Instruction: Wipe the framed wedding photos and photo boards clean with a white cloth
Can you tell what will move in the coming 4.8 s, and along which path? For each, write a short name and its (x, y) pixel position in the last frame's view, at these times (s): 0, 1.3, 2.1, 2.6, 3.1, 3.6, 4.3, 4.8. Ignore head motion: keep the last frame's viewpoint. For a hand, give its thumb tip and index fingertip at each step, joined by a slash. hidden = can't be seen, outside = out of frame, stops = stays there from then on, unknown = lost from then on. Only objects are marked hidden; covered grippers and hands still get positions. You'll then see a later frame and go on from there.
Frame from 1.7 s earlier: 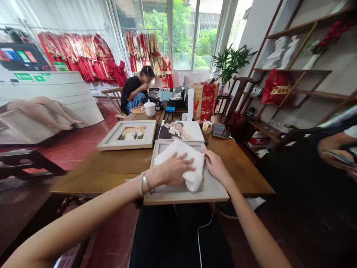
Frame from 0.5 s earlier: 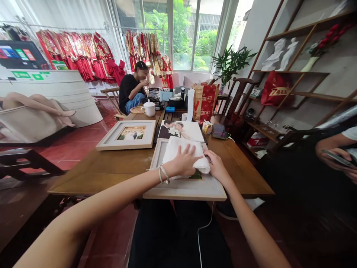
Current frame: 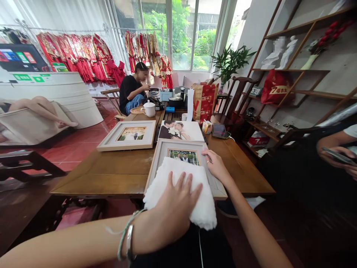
white cloth: (180, 191) (173, 196) (162, 143) (158, 171) (164, 187) (174, 155) (206, 197) (183, 172)
left hand: (186, 212)/(203, 187) (178, 227)/(193, 192) (168, 155)/(178, 142) (165, 188)/(179, 170) (170, 209)/(187, 182) (182, 170)/(190, 153) (219, 225)/(226, 197) (188, 191)/(200, 172)

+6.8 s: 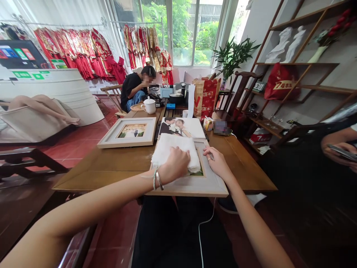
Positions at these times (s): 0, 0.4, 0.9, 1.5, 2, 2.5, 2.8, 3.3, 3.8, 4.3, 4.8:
white cloth: (175, 153) (172, 153) (167, 137) (160, 168) (158, 169) (162, 150) (168, 173) (174, 156) (181, 168) (187, 168) (191, 165)
left hand: (185, 165)/(187, 155) (181, 165)/(177, 155) (173, 147)/(182, 138) (168, 187)/(176, 166) (163, 185)/(172, 165) (168, 164)/(176, 148) (179, 196)/(186, 170) (183, 172)/(185, 151) (196, 186)/(193, 164) (201, 186)/(198, 161) (208, 186)/(205, 164)

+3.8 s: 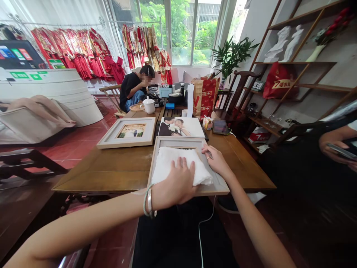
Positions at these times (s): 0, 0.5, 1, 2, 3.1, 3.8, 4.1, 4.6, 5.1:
white cloth: (181, 167) (187, 167) (191, 165) (182, 157) (194, 174) (181, 149) (183, 141) (187, 170) (178, 173)
left hand: (196, 186)/(193, 163) (201, 185)/(198, 161) (208, 185)/(205, 163) (191, 163)/(196, 156) (206, 192)/(210, 179) (189, 158)/(194, 148) (191, 151)/(198, 141) (199, 190)/(208, 170) (190, 181)/(197, 170)

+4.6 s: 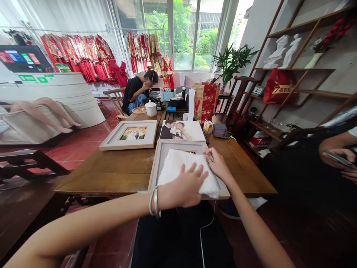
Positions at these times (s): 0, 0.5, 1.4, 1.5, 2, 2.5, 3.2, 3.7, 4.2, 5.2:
white cloth: (187, 173) (178, 176) (169, 158) (167, 168) (160, 176) (159, 142) (148, 190) (158, 152) (164, 143) (172, 151)
left hand: (199, 194)/(208, 173) (190, 185)/(198, 174) (178, 174)/(187, 161) (178, 186)/(188, 169) (170, 195)/(181, 175) (166, 151)/(173, 143) (150, 213)/(170, 188) (165, 165)/(174, 150) (175, 155)/(182, 144) (181, 168)/(187, 149)

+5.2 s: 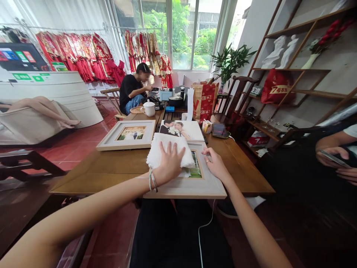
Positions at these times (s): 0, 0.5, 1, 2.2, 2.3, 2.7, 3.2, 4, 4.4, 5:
white cloth: (170, 151) (174, 149) (172, 184) (168, 147) (168, 150) (181, 171) (185, 146) (188, 160) (198, 187) (186, 147)
left hand: (180, 167)/(185, 149) (185, 162)/(191, 149) (183, 205)/(190, 184) (172, 161)/(186, 149) (173, 164)/(187, 150) (191, 191)/(201, 171) (190, 160)/(202, 151) (207, 175)/(205, 162) (217, 216)/(221, 188) (193, 152)/(201, 148)

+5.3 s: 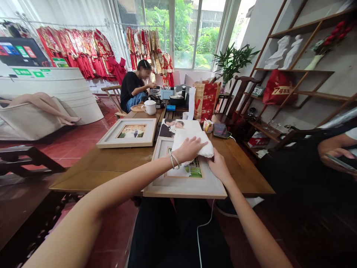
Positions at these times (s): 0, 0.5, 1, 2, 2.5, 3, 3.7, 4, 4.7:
white cloth: (192, 140) (188, 176) (177, 158) (187, 177) (184, 150) (183, 143) (175, 176) (169, 146) (169, 179)
left hand: (199, 148)/(209, 143) (196, 194)/(206, 180) (182, 169)/(198, 159) (202, 204)/(209, 176) (191, 165)/(201, 153) (189, 155)/(201, 147) (187, 193)/(195, 174) (178, 159)/(184, 147) (182, 186)/(190, 180)

